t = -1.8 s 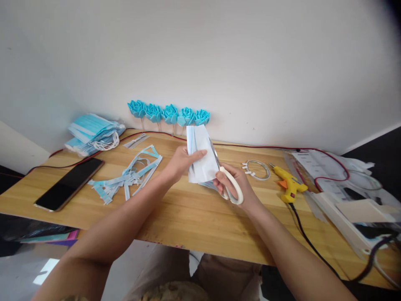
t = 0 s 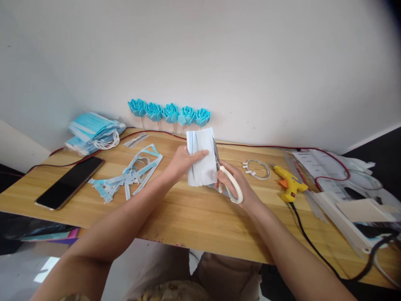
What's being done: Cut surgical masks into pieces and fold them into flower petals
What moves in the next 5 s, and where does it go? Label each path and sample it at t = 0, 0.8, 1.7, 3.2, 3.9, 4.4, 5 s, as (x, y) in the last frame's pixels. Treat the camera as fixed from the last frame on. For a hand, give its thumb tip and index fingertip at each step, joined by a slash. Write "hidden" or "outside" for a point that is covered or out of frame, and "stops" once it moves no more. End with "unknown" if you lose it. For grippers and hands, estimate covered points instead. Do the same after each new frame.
blue and white mask panel: (202, 157) (204, 159) hidden (204, 168) stops

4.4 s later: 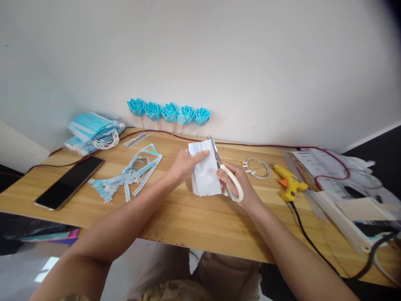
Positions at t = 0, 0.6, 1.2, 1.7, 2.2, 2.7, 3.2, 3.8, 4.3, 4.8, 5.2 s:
white-handled scissors: (223, 169) (223, 169) (224, 167) (224, 167) (224, 167) (235, 161) (232, 165) (270, 152) (272, 151) (264, 152) (259, 153)
blue and white mask panel: (205, 168) (205, 169) (207, 171) (207, 172) (208, 172) (196, 159) (214, 168) (252, 152) (254, 150) (246, 159) (243, 159)
long mask border strip: hidden hidden hidden hidden hidden (222, 189) (218, 187) (214, 186) (232, 149) (215, 107) (184, 118)
left hand: (211, 152)/(208, 156) (213, 152)/(208, 156) (215, 156)/(210, 159) (216, 157)/(211, 160) (217, 157)/(211, 161) (201, 141)/(196, 145) (222, 155)/(216, 155) (189, 176)/(196, 174) (214, 136)/(207, 136) (200, 97)/(189, 114) (182, 109)/(177, 121)
right hand: (215, 170)/(219, 179) (215, 170)/(219, 179) (217, 168)/(220, 177) (217, 168)/(215, 173) (214, 170)/(220, 178) (236, 158)/(219, 153) (222, 173)/(221, 158) (257, 151)/(255, 148) (259, 150)/(260, 147) (249, 153)/(254, 149) (244, 156)/(252, 150)

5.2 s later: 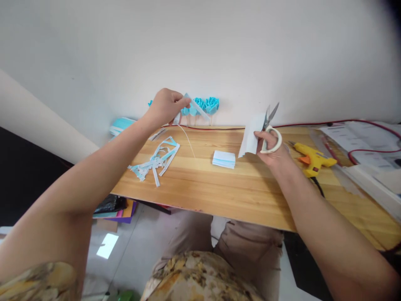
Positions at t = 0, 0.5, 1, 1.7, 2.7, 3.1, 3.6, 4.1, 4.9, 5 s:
white-handled scissors: (268, 130) (261, 131) (257, 133) (254, 134) (255, 133) (255, 134) (257, 133) (256, 135) stops
blue and white mask panel: (252, 137) (246, 137) (243, 138) (241, 139) (242, 138) (242, 139) (243, 137) (242, 140) stops
long mask border strip: (190, 104) (170, 140) (169, 146) (168, 153) (165, 153) stops
short mask edge strip: hidden hidden hidden hidden hidden hidden hidden (166, 177) (157, 183) (157, 183)
left hand: (190, 99)/(187, 110) (172, 137)/(168, 143) unknown
right hand: (253, 134)/(262, 128) (248, 136)/(252, 129) (244, 138)/(247, 132) (242, 140)/(246, 134) (243, 138)/(248, 130) stops

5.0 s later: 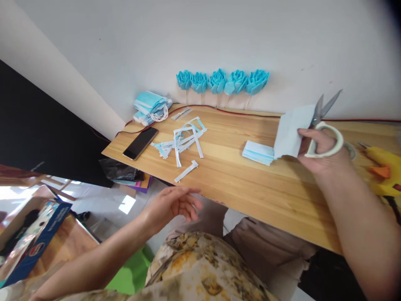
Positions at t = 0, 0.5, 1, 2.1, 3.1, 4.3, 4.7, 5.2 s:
white-handled scissors: (319, 127) (316, 129) (311, 129) (312, 128) (314, 128) (310, 130) stops
long mask border strip: (187, 135) (187, 135) (187, 135) (188, 135) (183, 123) (185, 131) stops
short mask edge strip: (186, 171) (190, 164) (192, 163) (194, 164) (194, 164) (194, 164) (197, 163) (195, 156)
left hand: (189, 186)/(201, 186) (209, 192)/(208, 173) (202, 187)/(206, 174) (175, 129)/(173, 136) (178, 117)/(176, 120) (182, 167)/(179, 169) (190, 163)/(188, 168) (190, 155)/(187, 159)
right hand: (296, 131)/(306, 120) (293, 132)/(302, 118) (289, 134)/(297, 120) (290, 134)/(297, 125) (290, 133)/(295, 122) stops

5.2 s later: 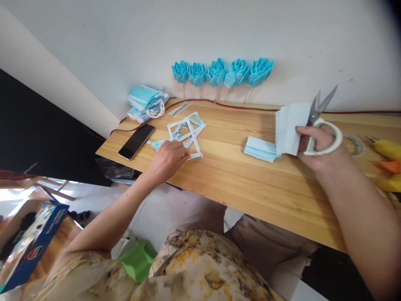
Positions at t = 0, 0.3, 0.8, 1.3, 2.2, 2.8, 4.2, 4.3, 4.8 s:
white-handled scissors: (316, 124) (316, 124) (316, 124) (314, 123) (355, 115) (332, 118) (357, 170) stops
blue and white mask panel: (291, 129) (290, 129) (291, 128) (290, 128) (303, 128) (248, 110) (267, 120) (268, 119) (271, 124)
left hand: (188, 154)/(186, 158) (187, 158)/(183, 162) (182, 150)/(184, 151) (197, 148)/(201, 149) (279, 129)/(268, 113) (244, 101)/(246, 95) (246, 107)/(243, 121) (245, 107)/(243, 121) (252, 110)/(246, 124)
right hand: (293, 129)/(300, 114) (292, 130)/(300, 115) (291, 130)/(301, 111) (292, 130)/(297, 119) (314, 126)/(304, 125) (323, 124)/(323, 114) (304, 105)/(303, 130) (306, 104)/(305, 129) (308, 98)/(308, 120)

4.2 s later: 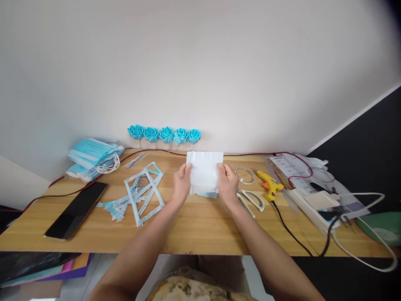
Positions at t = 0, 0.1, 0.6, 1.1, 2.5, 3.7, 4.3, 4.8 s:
blue and white mask panel: (204, 171) (205, 171) (207, 174) (206, 179) (210, 175) (206, 171) (201, 180) (206, 177)
left hand: (190, 163)/(191, 172) (190, 163)/(191, 172) (195, 166)/(193, 175) (192, 165)/(193, 173) (193, 169)/(196, 171) (192, 165)/(191, 157) (197, 166)/(192, 154) (201, 169)/(198, 157)
right hand: (220, 163)/(224, 176) (220, 162)/(224, 175) (220, 159)/(224, 169) (220, 165)/(224, 177) (223, 168)/(219, 170) (216, 166)/(215, 156) (212, 177)/(207, 168) (211, 172)/(211, 174)

